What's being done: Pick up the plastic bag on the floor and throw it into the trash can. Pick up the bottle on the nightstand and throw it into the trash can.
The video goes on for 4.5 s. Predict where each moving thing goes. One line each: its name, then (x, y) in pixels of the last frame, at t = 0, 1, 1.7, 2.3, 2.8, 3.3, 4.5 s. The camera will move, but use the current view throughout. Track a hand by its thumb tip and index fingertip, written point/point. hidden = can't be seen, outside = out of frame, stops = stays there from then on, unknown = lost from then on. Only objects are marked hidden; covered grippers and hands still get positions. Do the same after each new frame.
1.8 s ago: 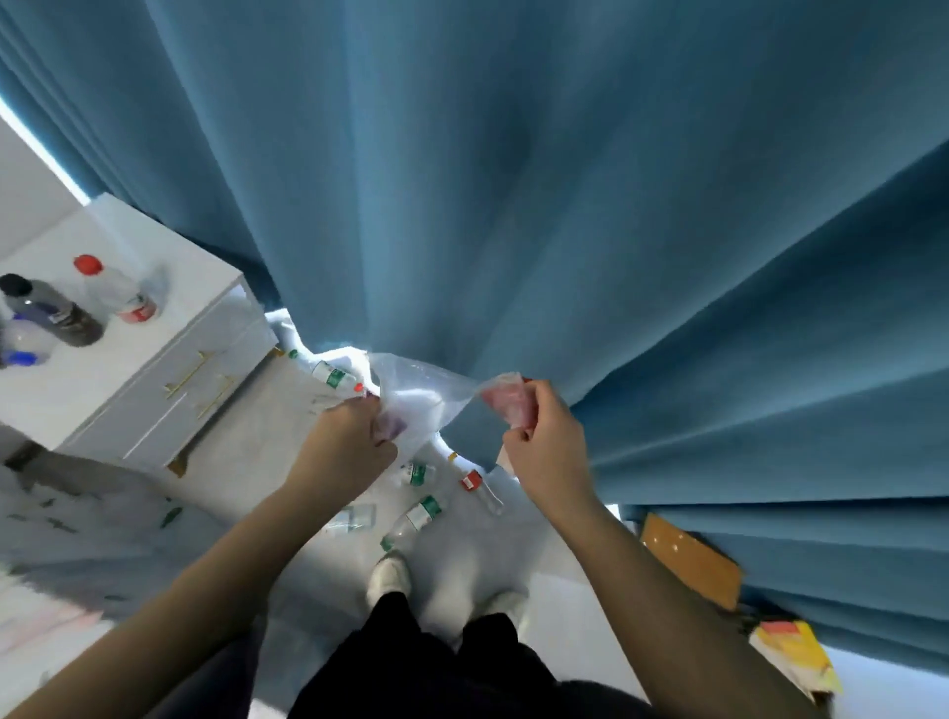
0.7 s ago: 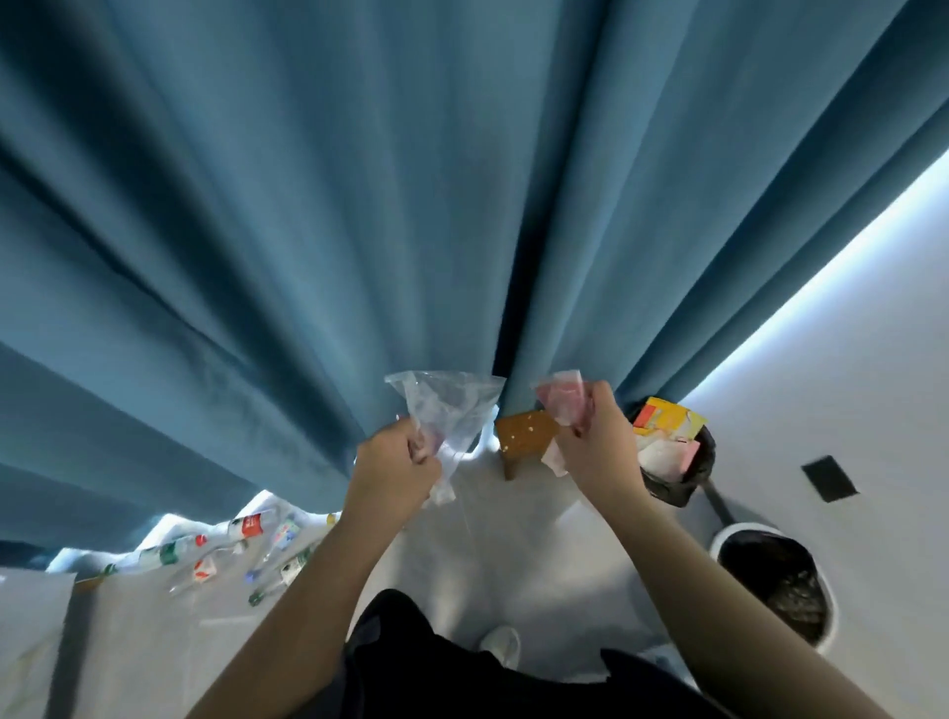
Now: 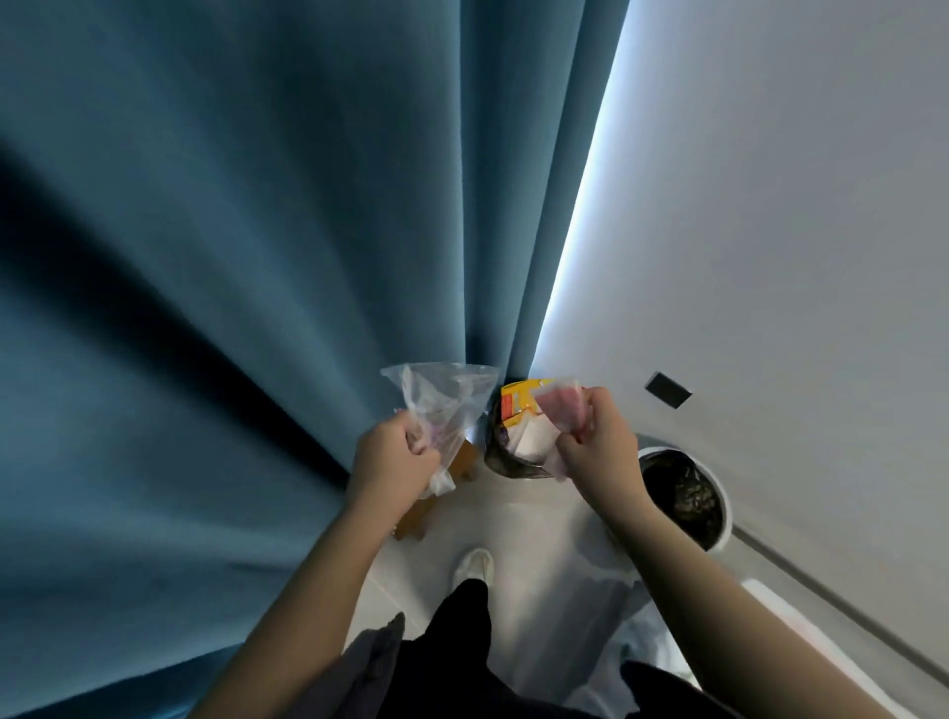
clear plastic bag: (442, 409) (525, 392) (534, 425) (527, 433) (532, 433) (532, 433) hidden
small pink plastic bag: (562, 409) (576, 389) (552, 416) (542, 426) (538, 421) (538, 421) hidden
left hand: (420, 450)/(413, 454) (520, 410)/(521, 406) (526, 423)/(517, 413) (522, 444)/(520, 425) (526, 422)/(522, 399) (530, 375)/(504, 339) outside
right hand: (570, 440)/(567, 415) (577, 399)/(583, 394) (554, 435)/(556, 416) (532, 447)/(530, 426) (545, 429)/(546, 409) (553, 376)/(557, 337) outside

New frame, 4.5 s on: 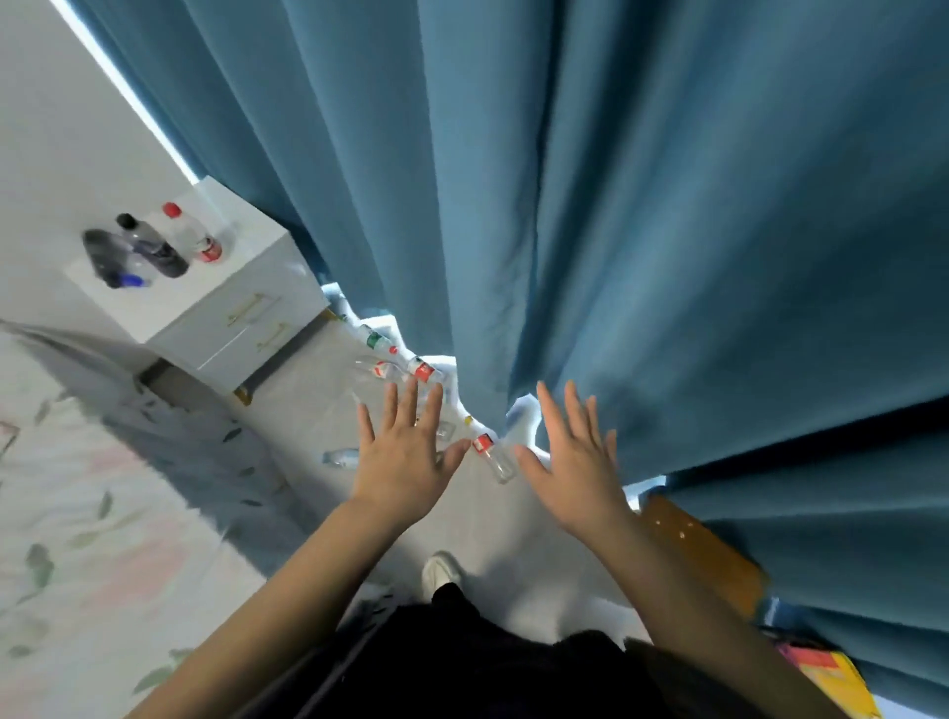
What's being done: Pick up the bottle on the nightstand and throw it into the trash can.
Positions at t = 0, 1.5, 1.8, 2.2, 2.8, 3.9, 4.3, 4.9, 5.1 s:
dark bottle with black cap: (154, 248) (154, 248) (154, 248) (151, 250) (153, 211) (458, 345) (730, 546) outside outside
clear bottle with red cap and red label: (196, 236) (196, 236) (196, 236) (184, 240) (204, 204) (525, 566) outside outside outside
left hand: (463, 430)/(434, 374) (80, 233)/(41, 213) (94, 217)/(81, 191) (120, 225)/(126, 216) (125, 187)/(130, 175) (509, 221)/(494, 255) (876, 468)/(851, 505) outside outside
right hand: (518, 438)/(541, 380) (150, 216)/(133, 178) (148, 198)/(141, 177) (166, 213)/(162, 212) (182, 178)/(191, 170) (662, 607)/(628, 588) outside outside outside

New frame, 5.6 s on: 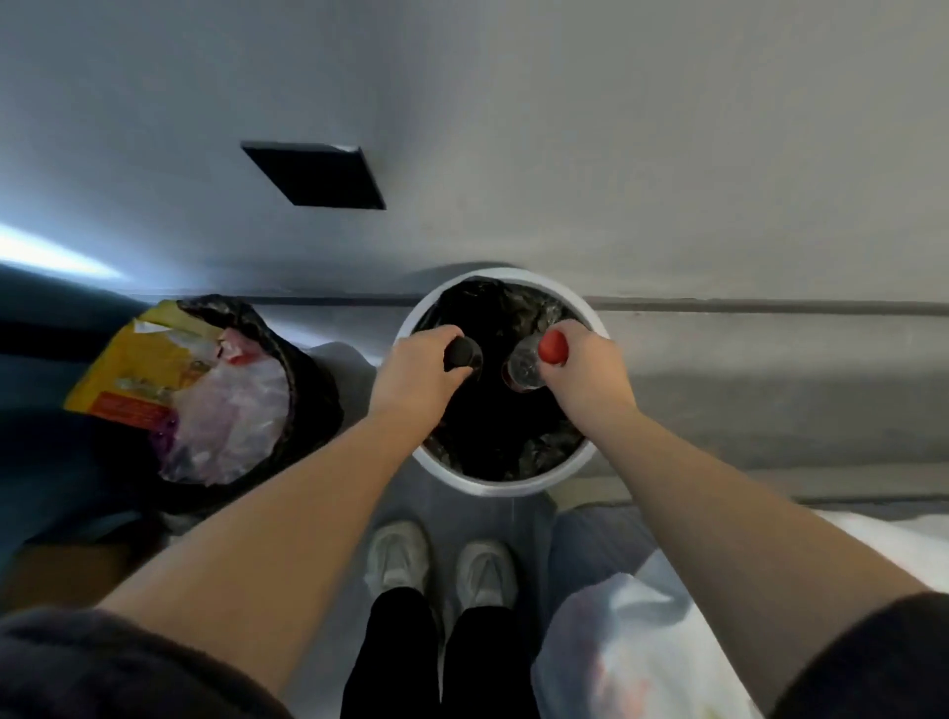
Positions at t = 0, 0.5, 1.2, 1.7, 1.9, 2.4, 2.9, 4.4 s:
dark bottle with black cap: (463, 359) (447, 366) (393, 390) hidden hidden hidden hidden hidden
left hand: (470, 368)/(464, 343) (442, 362)/(452, 352) (313, 554)/(289, 391) unknown
right hand: (539, 357)/(545, 339) (529, 353)/(534, 340) (544, 551)/(545, 400) unknown

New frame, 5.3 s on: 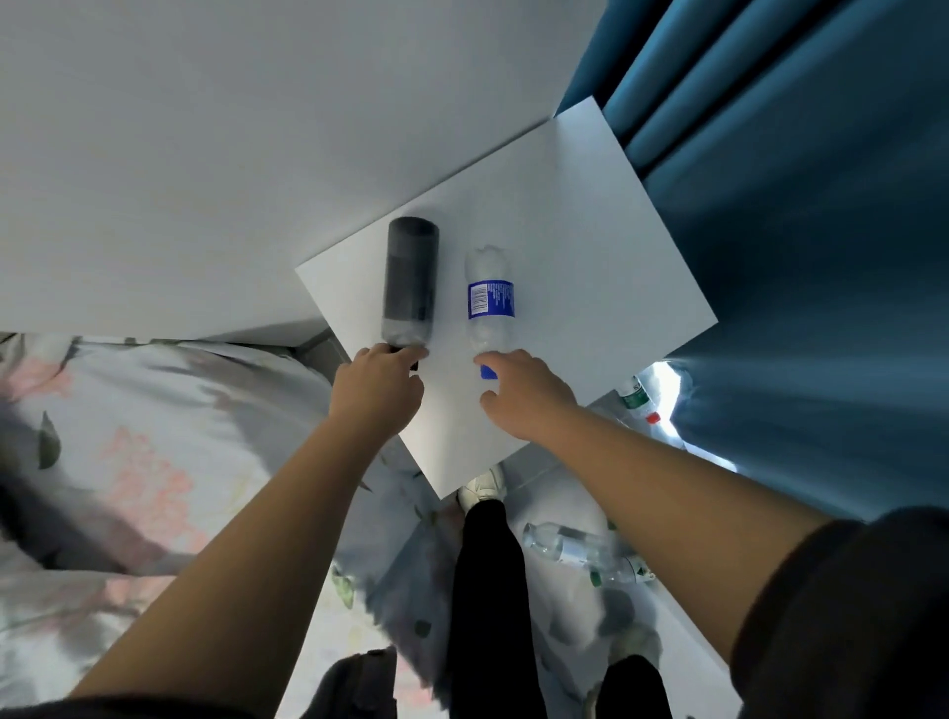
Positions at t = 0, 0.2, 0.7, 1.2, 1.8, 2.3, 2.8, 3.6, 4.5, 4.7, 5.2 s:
dark bottle with black cap: (409, 285) (436, 305) outside outside outside outside outside outside outside outside outside
clear bottle with blue cap and blue label: (491, 304) (548, 346) outside outside outside outside outside outside outside outside outside
left hand: (408, 372)/(424, 344) (438, 373)/(435, 348) outside outside outside outside outside outside outside outside outside
right hand: (487, 387)/(478, 355) (562, 385)/(566, 361) outside outside outside outside outside outside outside outside outside

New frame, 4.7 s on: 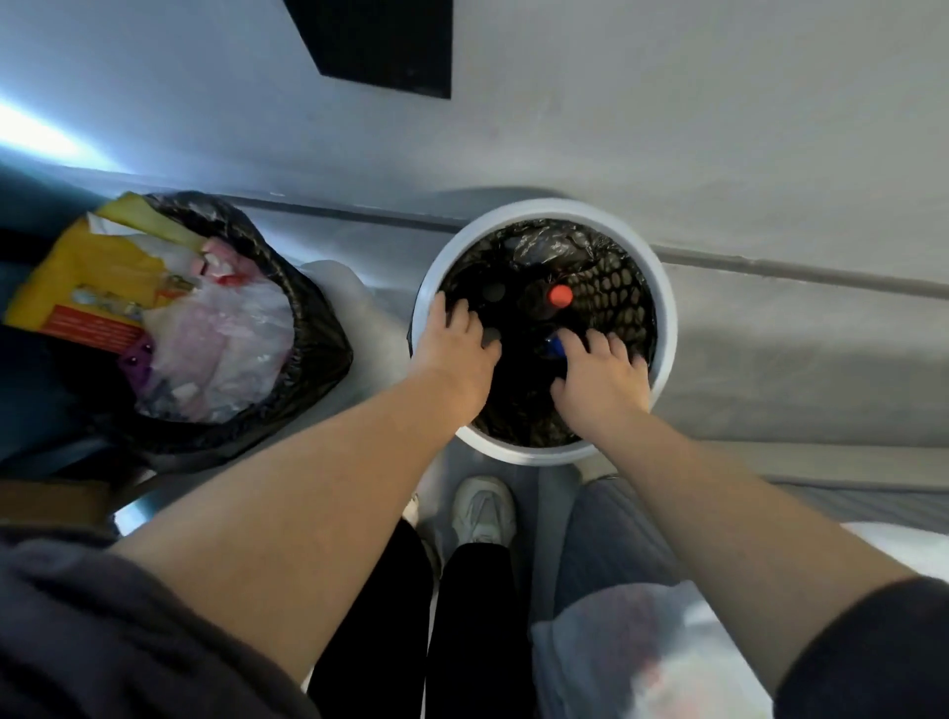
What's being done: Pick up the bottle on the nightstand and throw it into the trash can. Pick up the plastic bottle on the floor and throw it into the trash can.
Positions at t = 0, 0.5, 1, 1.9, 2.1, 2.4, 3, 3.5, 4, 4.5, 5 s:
left hand: (484, 369)/(500, 320) (283, 612)/(248, 436) unknown
right hand: (558, 372)/(566, 324) (578, 576)/(584, 407) unknown

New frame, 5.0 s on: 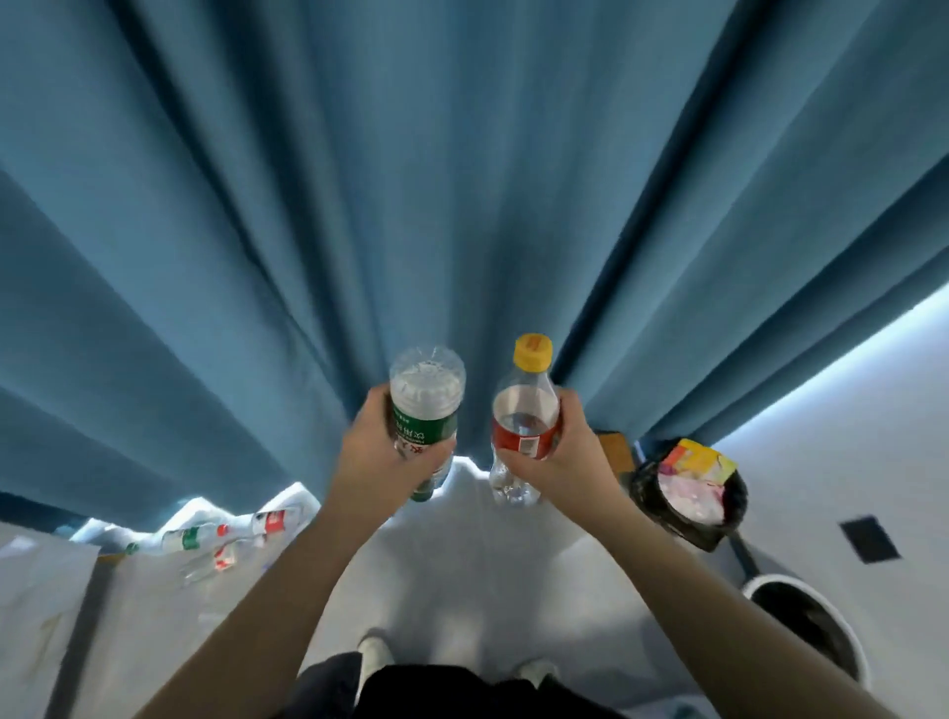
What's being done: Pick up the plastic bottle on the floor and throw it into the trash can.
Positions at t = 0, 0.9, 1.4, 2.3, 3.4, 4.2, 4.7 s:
clear bottle with green cap and green label: (424, 414) outside (913, 562) (771, 647) (748, 631) (801, 625) hidden
clear bottle with yellow cap and red label: (525, 421) outside outside (803, 620) (806, 645) (819, 680) (819, 680)
left hand: (450, 445)/(412, 392) (947, 542)/outside (920, 591)/(928, 557) (758, 634)/(777, 633) (768, 640)/(776, 624) (796, 639)/(823, 617) (874, 558)/(875, 506)
right hand: (495, 447)/(527, 399) outside (921, 631)/outside (817, 664)/(844, 667) (790, 647)/(815, 639) (830, 667)/(851, 654) (898, 599)/(921, 582)

